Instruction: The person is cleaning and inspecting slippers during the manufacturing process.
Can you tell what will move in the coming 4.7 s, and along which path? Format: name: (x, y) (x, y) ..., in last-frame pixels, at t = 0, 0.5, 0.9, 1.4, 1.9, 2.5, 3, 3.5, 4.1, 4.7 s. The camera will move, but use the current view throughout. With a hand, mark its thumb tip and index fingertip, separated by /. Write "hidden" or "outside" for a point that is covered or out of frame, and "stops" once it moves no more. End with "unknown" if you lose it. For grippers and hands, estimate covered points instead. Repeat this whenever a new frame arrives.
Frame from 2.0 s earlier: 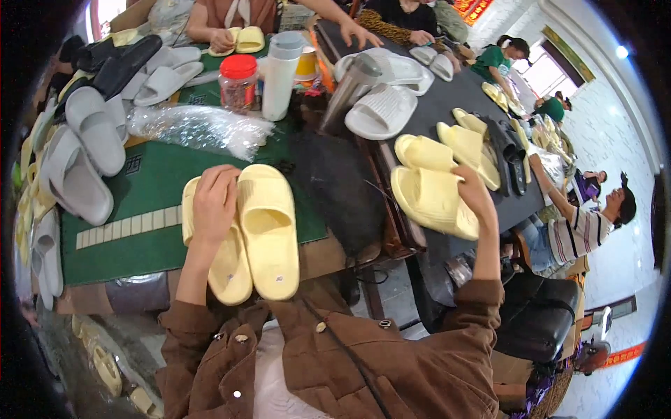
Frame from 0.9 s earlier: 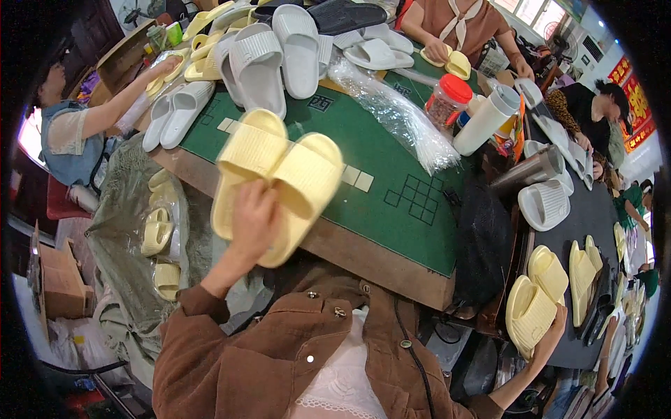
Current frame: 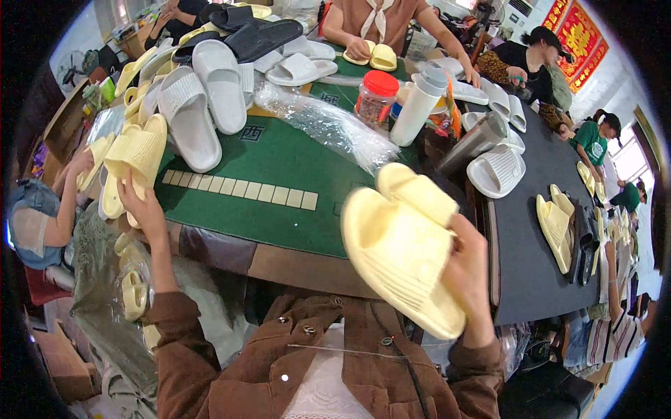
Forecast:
pair of yellow slippers: (404, 246) (341, 210) stops
thin clear plastic tie: hidden hidden (355, 223) (365, 219) (378, 215) (357, 243) (362, 281) (375, 281) (360, 279) (357, 263)
left hand: (143, 187)/(128, 169) (294, 209)/(289, 177) (326, 207)/(326, 179) (341, 211)/(341, 184) (359, 237)/(363, 230) (350, 251)/(350, 248) (342, 284)/(345, 278) (342, 281)/(341, 275) (336, 279)/(336, 275) (335, 268)/(336, 264)
right hand: (424, 242)/(431, 227) (382, 219)/(377, 199) (399, 210)/(396, 198) (397, 218)/(394, 205) (398, 219)/(396, 207) (368, 253)/(364, 242) (385, 285)/(380, 276) (412, 278)/(407, 272) (388, 271)/(385, 266) (380, 261)/(379, 256)

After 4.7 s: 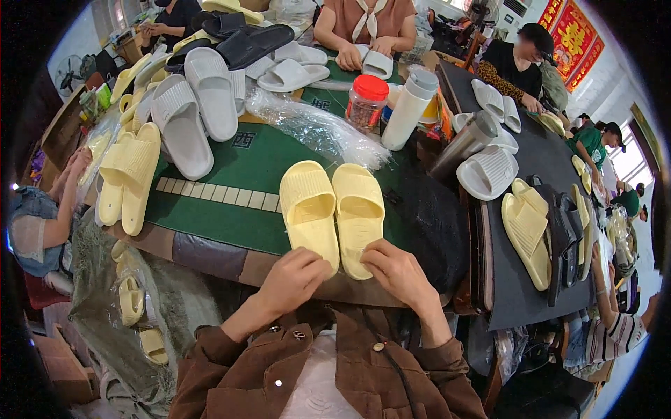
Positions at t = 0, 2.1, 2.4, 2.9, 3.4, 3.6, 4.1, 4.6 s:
pair of yellow slippers: (333, 218) (332, 232) (330, 236) (331, 234) (331, 235) (330, 236) (333, 237) (334, 240)
thin clear plastic tie: (346, 268) (340, 176) (333, 172) (323, 166) (321, 163) (310, 173) (335, 166) (336, 167)
left hand: (324, 273)/(324, 269) (341, 228)/(326, 214) (342, 234)/(328, 222) (344, 230)/(327, 219) (344, 233)/(327, 220) (343, 232)/(327, 221) (343, 239)/(329, 222) (330, 178)/(332, 165)
right hand: (369, 266)/(368, 260) (353, 179)/(351, 176) (337, 185)/(341, 181) (337, 176)/(335, 174) (325, 165)/(329, 164) (312, 174)/(318, 173) (337, 159)/(338, 162) (341, 168)/(338, 172)

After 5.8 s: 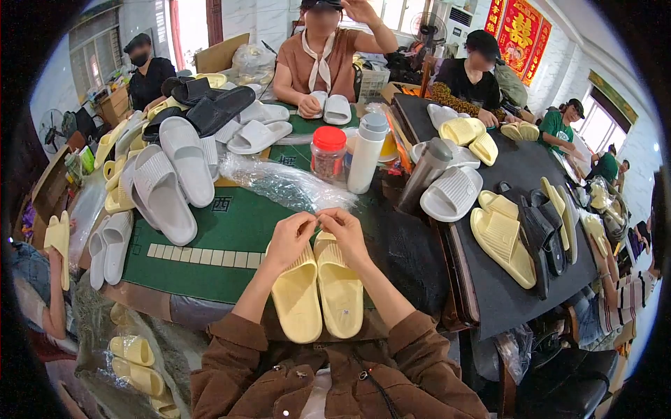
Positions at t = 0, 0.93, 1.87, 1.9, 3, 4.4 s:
left hand: (314, 224)/(314, 222) (311, 224)/(311, 220) (312, 226)/(314, 222) (311, 226)/(313, 222) (285, 213)/(286, 209) (288, 211)/(284, 210)
right hand: (322, 217)/(317, 216) (318, 222)/(312, 214) (326, 215)/(317, 213) (327, 214)/(318, 212) (308, 201)/(299, 204) (504, 192)/(478, 180)

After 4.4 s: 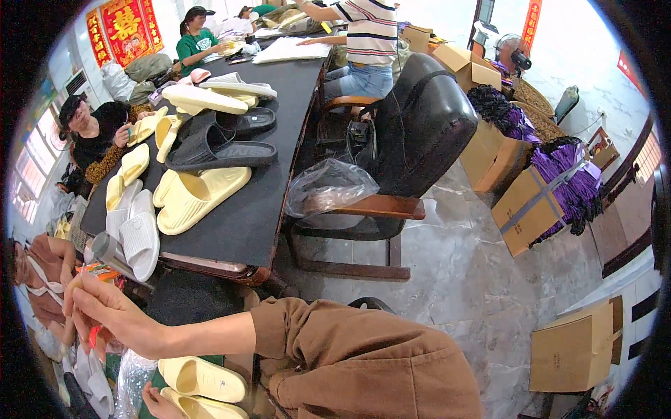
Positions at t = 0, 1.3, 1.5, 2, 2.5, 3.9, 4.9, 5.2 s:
pair of yellow slippers: (201, 392) (201, 392) (201, 392) (201, 392) (201, 392) (204, 415) hidden hidden
pair of black slippers: (222, 140) (222, 140) (222, 140) (222, 140) (225, 131) (196, 327) (190, 390) (189, 410)
thin clear plastic tie: hidden hidden hidden hidden hidden (173, 345) (173, 404) (173, 416)
left hand: (151, 391)/(152, 391) (216, 392)/(191, 381) (215, 387)/(189, 381) (215, 386)/(191, 384) (216, 385)/(193, 384) (216, 401)/(201, 399) unknown
right hand: (76, 283)/(73, 306) (182, 143)/(172, 153) (189, 134)/(184, 139) (238, 128)/(238, 116) (231, 121)/(234, 116) (191, 316)/(174, 311) (181, 375)/(168, 374) (186, 398)/(172, 391)

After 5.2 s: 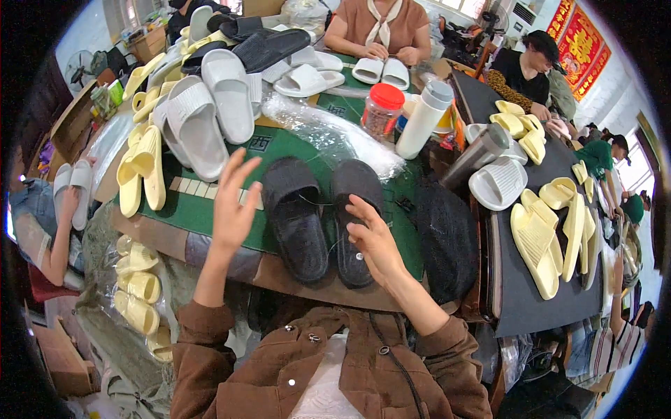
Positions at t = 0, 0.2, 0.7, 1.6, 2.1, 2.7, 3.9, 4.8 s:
pair of black slippers: (325, 220) (325, 220) (333, 228) (341, 241) (341, 241) (341, 241) (341, 241) (337, 237)
thin clear plastic tie: (320, 204) (320, 204) hidden hidden hidden hidden (355, 307) hidden
left hand: (255, 185)/(254, 161) (310, 195)/(301, 164) (342, 210)/(345, 177) (353, 221)/(356, 195) (352, 221)/(353, 197) (357, 221)/(355, 196) (313, 290)/(319, 283) (343, 245)/(318, 212)
right hand: (349, 225)/(348, 202) (382, 216)/(384, 196) (408, 168)/(395, 161) (387, 179)/(382, 178) (385, 180)/(380, 179) (394, 170)/(392, 173) (403, 259)/(401, 245) (344, 218)/(345, 226)

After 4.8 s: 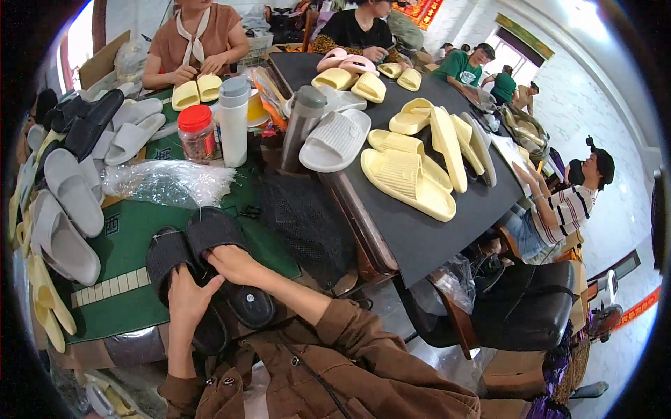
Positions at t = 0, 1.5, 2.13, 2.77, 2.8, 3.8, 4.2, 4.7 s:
pair of black slippers: (210, 274) (217, 283) (218, 281) (218, 283) (219, 283) (209, 289) stops
thin clear plastic tie: hidden (222, 221) (206, 213) (182, 226) (182, 225) (189, 213) (186, 210) (200, 214)
left hand: (217, 280)/(183, 261) (224, 276)/(204, 272) (227, 273)/(205, 270) (227, 275)/(206, 268) (228, 275)/(206, 268) (174, 212)/(176, 210) (161, 214)/(163, 209) (243, 312)/(252, 292)
right hand: (205, 254)/(213, 259) (233, 257)/(228, 253) (213, 209)/(209, 204) (177, 222)/(184, 218) (178, 221)/(184, 217) (197, 203)/(198, 206) (206, 199)/(201, 196) (203, 200)/(196, 198)

